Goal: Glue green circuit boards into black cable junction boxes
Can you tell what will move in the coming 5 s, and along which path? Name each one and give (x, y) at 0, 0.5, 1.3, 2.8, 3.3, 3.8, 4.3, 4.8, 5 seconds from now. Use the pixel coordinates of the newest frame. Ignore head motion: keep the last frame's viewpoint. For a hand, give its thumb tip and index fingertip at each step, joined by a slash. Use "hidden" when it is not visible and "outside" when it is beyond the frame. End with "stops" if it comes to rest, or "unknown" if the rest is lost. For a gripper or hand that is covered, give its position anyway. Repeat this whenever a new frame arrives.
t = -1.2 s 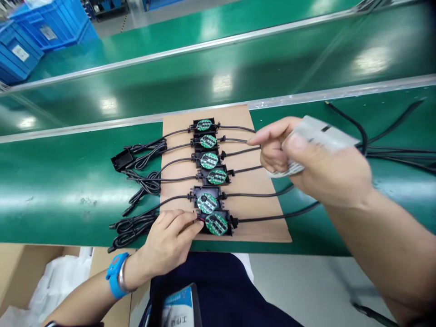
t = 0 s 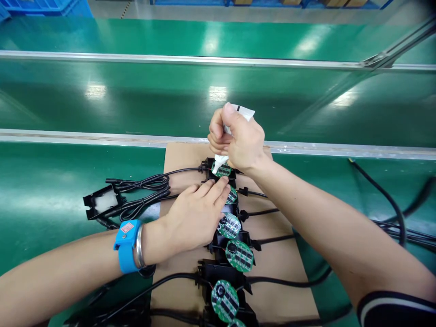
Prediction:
white glue tube: (232, 134) (245, 135) (246, 130) (274, 165) (299, 214) (280, 228) (299, 225) (305, 229) (357, 291)
left hand: (223, 211)/(229, 186) (223, 211)/(229, 186) (221, 214)/(231, 189) (213, 236)/(230, 212) (209, 281)/(236, 251) (206, 274)/(233, 248) (200, 274)/(231, 249) (202, 290)/(233, 260) (213, 326)/(250, 294)
right hand: (238, 85)/(224, 135) (264, 88)/(235, 138) (274, 75)/(241, 131) (299, 138)/(261, 171) (320, 193)/(281, 227) (280, 210)/(265, 237) (309, 202)/(280, 231) (335, 213)/(289, 237) (395, 269)/(325, 293)

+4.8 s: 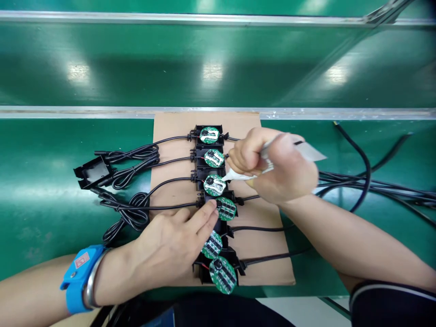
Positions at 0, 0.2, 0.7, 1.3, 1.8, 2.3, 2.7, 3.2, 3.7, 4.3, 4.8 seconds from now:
white glue tube: (269, 161) (299, 192) (262, 196) (277, 192) (323, 219) (246, 257) (264, 269) (265, 262) (314, 306) (276, 320) outside
left hand: (190, 239)/(217, 214) (199, 263)/(230, 237) (195, 258)/(226, 234) (196, 258)/(226, 234) (199, 292)/(231, 266) (194, 302)/(219, 273) (191, 301)/(218, 274) (189, 301)/(218, 273) outside/(232, 314) (196, 314)/(228, 304) (197, 313)/(225, 306)
right hand: (290, 133)/(258, 175) (326, 162)/(280, 208) (271, 181)/(254, 209) (279, 168)/(265, 202) (354, 205)/(302, 235) (245, 270)/(234, 273) (267, 291)/(253, 287) (270, 266)/(256, 274) unknown

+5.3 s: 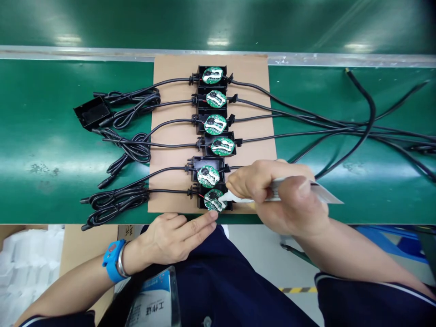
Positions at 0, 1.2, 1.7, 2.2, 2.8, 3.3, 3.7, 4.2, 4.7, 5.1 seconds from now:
white glue tube: (276, 192) (285, 232) outside (401, 71) stops
green circuit board with black cables: (215, 200) (215, 200) (215, 200) (218, 200) (231, 206) (221, 196) (218, 193) stops
left hand: (190, 232)/(214, 225) (289, 207)/(289, 201) (275, 198)/(295, 165) (179, 197)/(191, 186) (198, 211)/(199, 206) (201, 199)/(204, 194) (196, 198)/(201, 191) (196, 193)/(199, 192) (192, 191)/(200, 189) (190, 201)/(198, 191)
right hand: (295, 178)/(268, 209) (265, 299)/(267, 243) outside/(418, 45) (360, 111)/(335, 113) (283, 228)/(254, 216) (250, 211)/(232, 208) (239, 213)/(217, 192) (235, 207)/(213, 189) (238, 208)/(215, 190) (238, 208)/(215, 193)

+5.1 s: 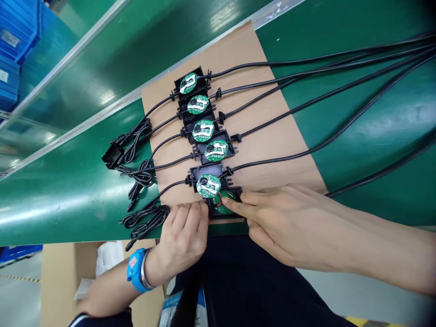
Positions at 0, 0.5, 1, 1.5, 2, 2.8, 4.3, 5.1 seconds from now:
green circuit board with black cables: (225, 202) (225, 203) (227, 199) (227, 201) (222, 203) (219, 209) stops
green circuit board with black cables: (208, 185) (208, 185) (208, 185) (208, 185) (208, 185) (213, 186) (210, 177) (210, 178)
left hand: (197, 215)/(205, 203) (213, 225)/(227, 214) (218, 225)/(232, 212) (223, 225)/(236, 199) (224, 229)/(240, 204) (183, 194)/(185, 194) (188, 189)/(192, 189) (184, 184)/(188, 185)
right hand: (251, 218)/(224, 203) (257, 217)/(229, 200) (257, 210)/(256, 214) (257, 198)/(259, 202) (252, 197)/(254, 207) (266, 183)/(246, 184) (230, 193)/(210, 175) (223, 195)/(208, 178)

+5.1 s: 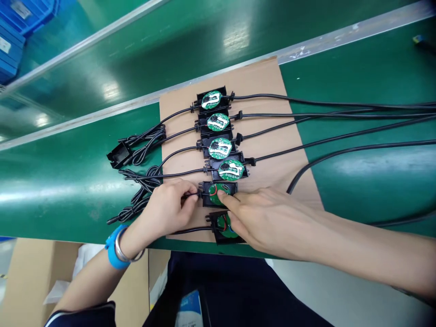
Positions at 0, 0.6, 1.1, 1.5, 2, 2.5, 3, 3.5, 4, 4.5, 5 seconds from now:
green circuit board with black cables: (219, 193) (218, 193) (220, 193) (222, 193) (223, 191) (222, 192) (222, 193) (220, 196) (222, 199) (224, 202) (224, 202)
green circuit board with black cables: (231, 170) (231, 170) (231, 170) (231, 170) (231, 170) (231, 170) (231, 170) (231, 170) (231, 170) (235, 161) (223, 166)
left hand: (192, 195)/(196, 197) (193, 194)/(196, 201) (214, 206)/(215, 203) (214, 212)/(221, 207) (215, 210)/(236, 196) (215, 212)/(233, 196) (220, 215)/(234, 196) (192, 200)/(199, 193) (198, 196)/(200, 196) (194, 173)/(198, 173) (199, 169)/(196, 176)
right hand: (231, 213)/(216, 192) (229, 212)/(215, 191) (238, 215)/(223, 198) (256, 207)/(255, 214) (251, 196)/(256, 203) (248, 195)/(251, 202) (248, 197)/(246, 206) (235, 213)/(223, 197) (213, 216)/(215, 211) (283, 170)/(261, 165) (265, 169)/(239, 172)

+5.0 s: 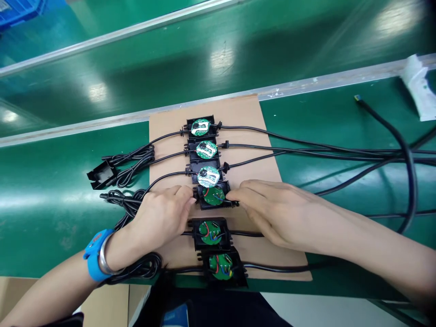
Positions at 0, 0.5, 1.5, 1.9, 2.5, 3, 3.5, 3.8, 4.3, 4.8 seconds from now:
green circuit board with black cables: (213, 195) (212, 194) (211, 195) (212, 197) (214, 199) (213, 200) (213, 198) (214, 198) (210, 206) hidden
left hand: (190, 199)/(186, 203) (188, 199)/(190, 200) (191, 202)/(196, 197) (193, 215)/(201, 195) (207, 213)/(211, 213) (203, 217)/(213, 218) (203, 218)/(223, 204) (206, 218)/(224, 198) (187, 206)/(195, 202) (190, 206)/(190, 209)
right hand: (253, 204)/(228, 203) (230, 210)/(215, 194) (224, 211)/(216, 206) (226, 213)/(217, 207) (247, 211)/(243, 212) (237, 202)/(239, 211) (238, 201)/(237, 207) (241, 200)/(233, 202) (235, 217)/(222, 205) (196, 229)/(205, 223)

